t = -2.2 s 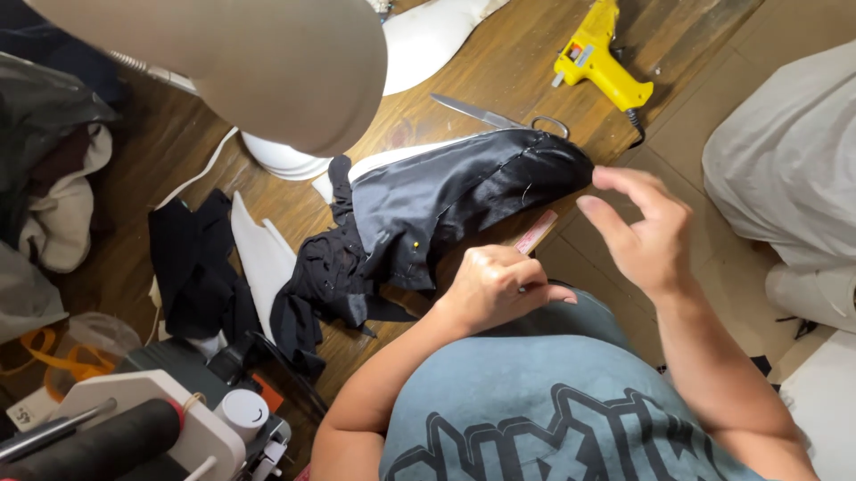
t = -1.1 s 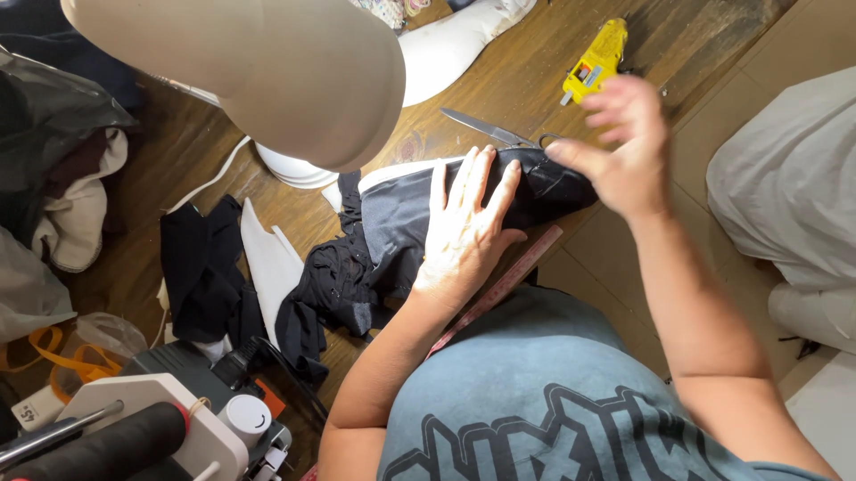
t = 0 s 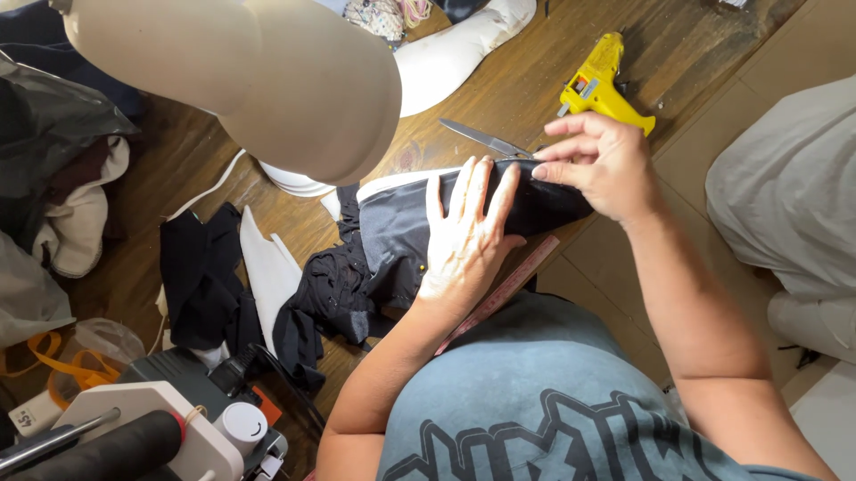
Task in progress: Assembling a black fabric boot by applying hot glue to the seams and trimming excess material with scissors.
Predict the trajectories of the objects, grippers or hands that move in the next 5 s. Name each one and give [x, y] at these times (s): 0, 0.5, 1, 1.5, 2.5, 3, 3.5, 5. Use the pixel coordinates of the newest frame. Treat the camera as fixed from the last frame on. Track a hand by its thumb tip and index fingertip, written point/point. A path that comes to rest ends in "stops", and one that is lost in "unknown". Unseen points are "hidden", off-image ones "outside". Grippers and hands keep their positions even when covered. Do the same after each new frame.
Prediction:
left hand: [521, 247]/[517, 169] [523, 250]/[523, 164] [539, 234]/[530, 155] [538, 239]/[542, 151] [536, 252]/[546, 151] [606, 249]/[586, 257] [538, 280]/[542, 276] [549, 315]/[544, 317]
right hand: [531, 174]/[542, 130] [581, 133]/[587, 114] [553, 164]/[547, 159] [616, 132]/[611, 155] [664, 224]/[664, 195] [672, 233]/[670, 256] [665, 207]/[659, 227] [647, 214]/[654, 194]

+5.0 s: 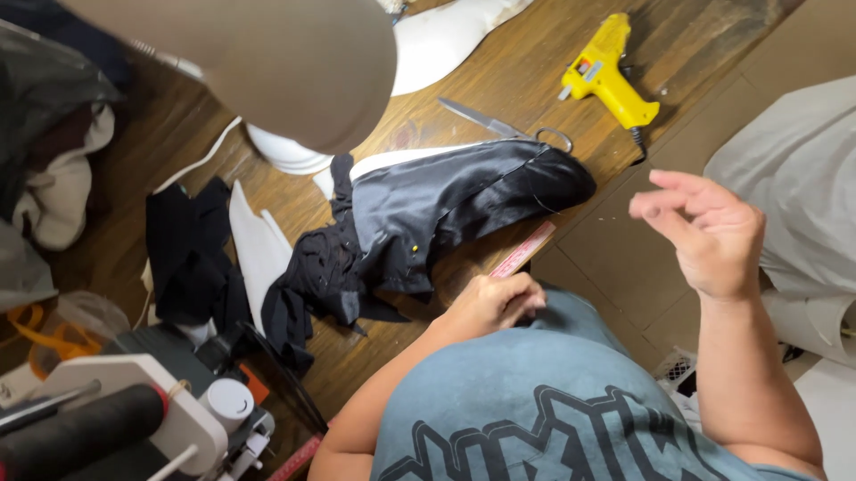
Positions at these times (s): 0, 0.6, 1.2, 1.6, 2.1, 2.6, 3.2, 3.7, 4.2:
black satin fabric boot: [461, 198] [461, 198] [461, 198] [461, 198] [461, 198] [461, 198] [448, 206] [466, 191] [464, 216]
yellow-headed sewing pin: [415, 249] [415, 249] [415, 249] [415, 249] [415, 249] [415, 249] [415, 249] [411, 202] [412, 222]
left hand: [542, 303]/[537, 305] [506, 241]/[504, 216] [547, 211]/[530, 184] [564, 271]/[566, 275] [529, 206]/[485, 165] [525, 212]/[505, 163] [386, 283]/[378, 309] [389, 269]/[378, 269] [365, 261]/[359, 254]
right hand: [646, 203]/[653, 183] [522, 178]/[521, 182] [819, 240]/[829, 225] [702, 189]/[706, 169] [543, 152]/[541, 127] [589, 132]/[611, 106] [556, 179]/[597, 83] [543, 208]/[526, 128] [554, 237]/[540, 152]

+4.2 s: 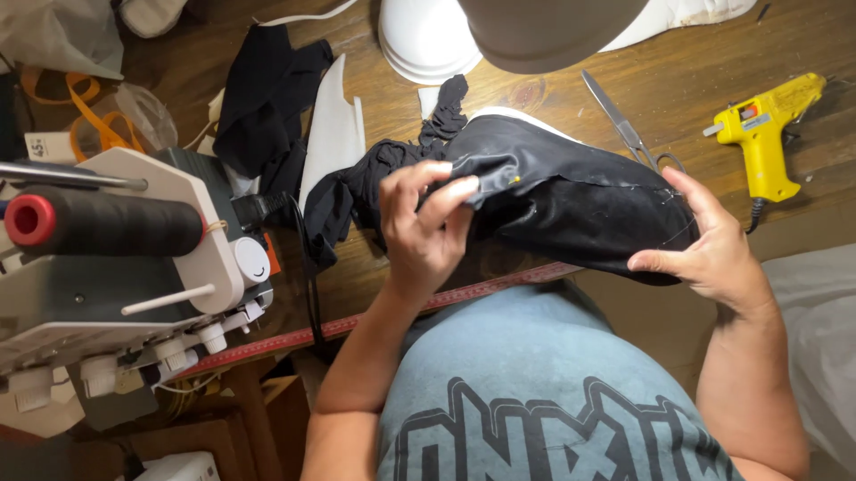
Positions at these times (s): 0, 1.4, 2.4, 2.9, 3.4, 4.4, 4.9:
black satin fabric boot: [562, 198] [587, 189] [512, 232] [498, 232] [516, 221] [585, 168] [604, 153]
yellow-headed sewing pin: [515, 178] hidden [463, 210] [452, 222] hidden hidden hidden
left hand: [467, 192]/[467, 182] [614, 136]/[573, 82] [447, 227]/[439, 240] [445, 224]/[425, 217] [462, 195]/[446, 181] [602, 105]/[601, 81] [611, 113]/[620, 93]
right hand: [635, 261]/[668, 173] [596, 145]/[603, 121] [497, 218]/[488, 206] [463, 219]/[456, 215] [479, 183]/[474, 183] unknown

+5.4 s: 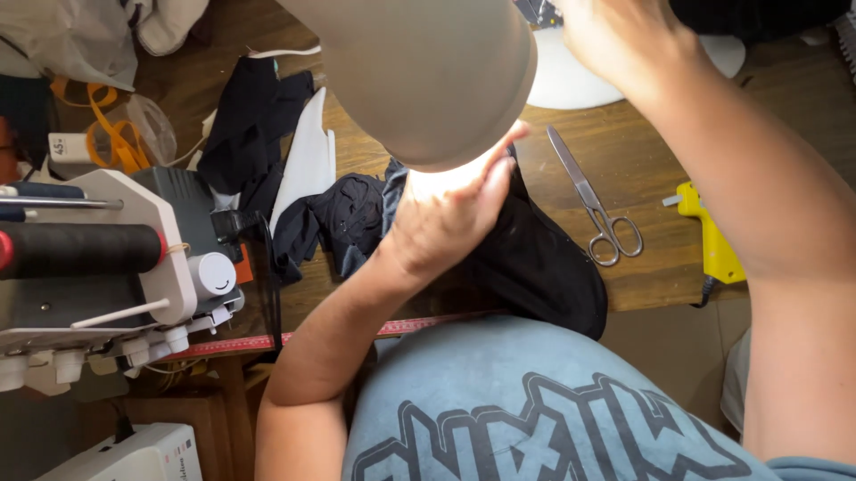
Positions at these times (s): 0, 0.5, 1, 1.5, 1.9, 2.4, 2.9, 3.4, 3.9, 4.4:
black satin fabric boot: [508, 240] [511, 266] [457, 282] [450, 283] [442, 286] [450, 285] [452, 284] [459, 285] [499, 262] [509, 264]
left hand: [505, 158]/[521, 127] [508, 227]/[469, 204] [421, 256]/[403, 245] [386, 236]/[372, 234] [411, 275]/[377, 254] [409, 260]/[420, 266] [412, 270]/[412, 265] [423, 244]/[387, 192] [486, 205]/[483, 185] [462, 205]/[487, 199]
right hand: [593, 14]/[576, 16] [508, 225]/[511, 196] [454, 250]/[453, 246] [447, 251]/[445, 249] [441, 269]/[434, 263] [458, 246]/[460, 244] [443, 237]/[452, 239] [456, 239]/[456, 228] [509, 203]/[514, 189] [518, 198]/[529, 190]

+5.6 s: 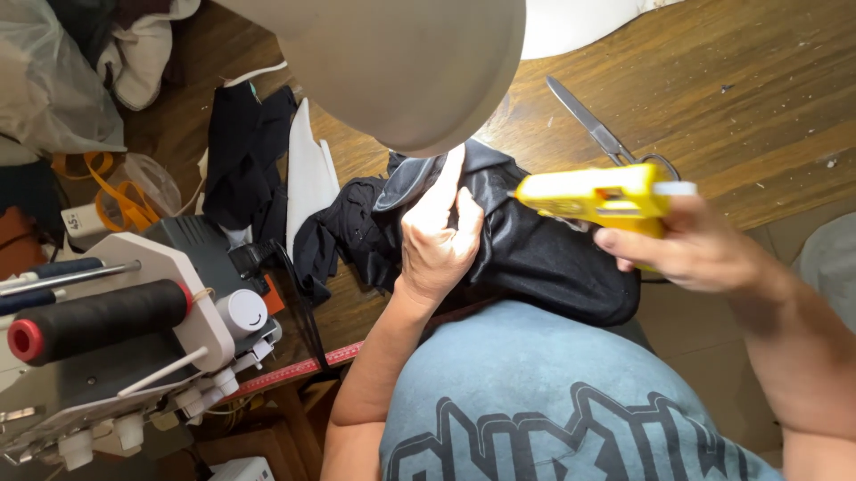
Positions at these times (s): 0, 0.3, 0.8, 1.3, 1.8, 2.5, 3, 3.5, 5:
yellow hot glue gun: [602, 200] [585, 178] [601, 186] [612, 202] [717, 194] [737, 118] stops
left hand: [465, 192]/[457, 152] [463, 193]/[451, 150] [460, 196]/[447, 150] [454, 196]/[442, 153] [451, 198]/[441, 155] [451, 198]/[437, 159] [454, 193]/[439, 163] [448, 199]/[441, 189] [443, 202]/[445, 193]
right hand: [607, 245]/[590, 205] [581, 214]/[578, 219] [589, 221]/[598, 240] [604, 237]/[598, 238] [702, 229]/[712, 204] [482, 179]/[488, 138] [460, 176]/[489, 186] [498, 282]/[497, 176] [540, 218]/[524, 208]

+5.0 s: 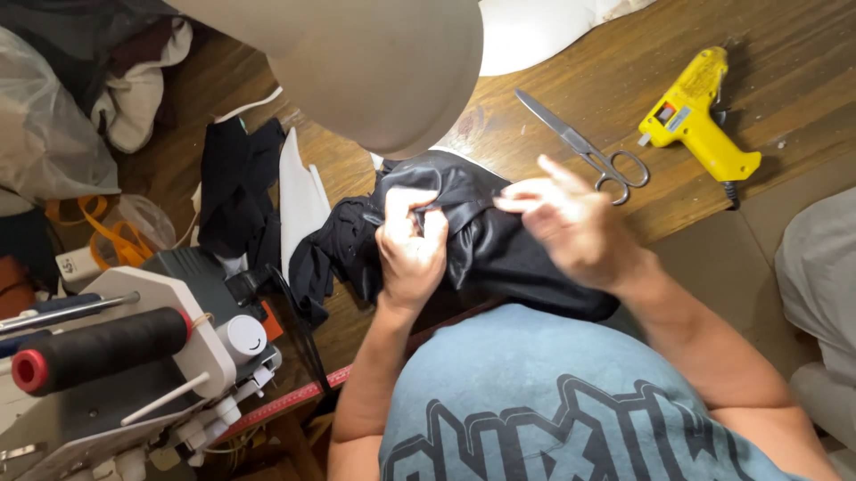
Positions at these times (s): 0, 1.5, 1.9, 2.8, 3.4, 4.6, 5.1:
black satin fabric boot: [498, 240] [493, 220] [490, 223] [505, 212] [500, 225] [488, 216] [482, 222]
left hand: [427, 210]/[429, 200] [493, 216]/[510, 147] [448, 212]/[475, 140] [520, 272]/[482, 259] [568, 308]/[507, 264] [459, 245]/[424, 222] [440, 206]/[442, 204]
right hand: [517, 211]/[503, 206] [531, 251]/[541, 248] [540, 249]/[547, 250] [550, 215]/[562, 218] [523, 218]/[506, 207] [469, 185]/[483, 127] [436, 197]/[506, 171]

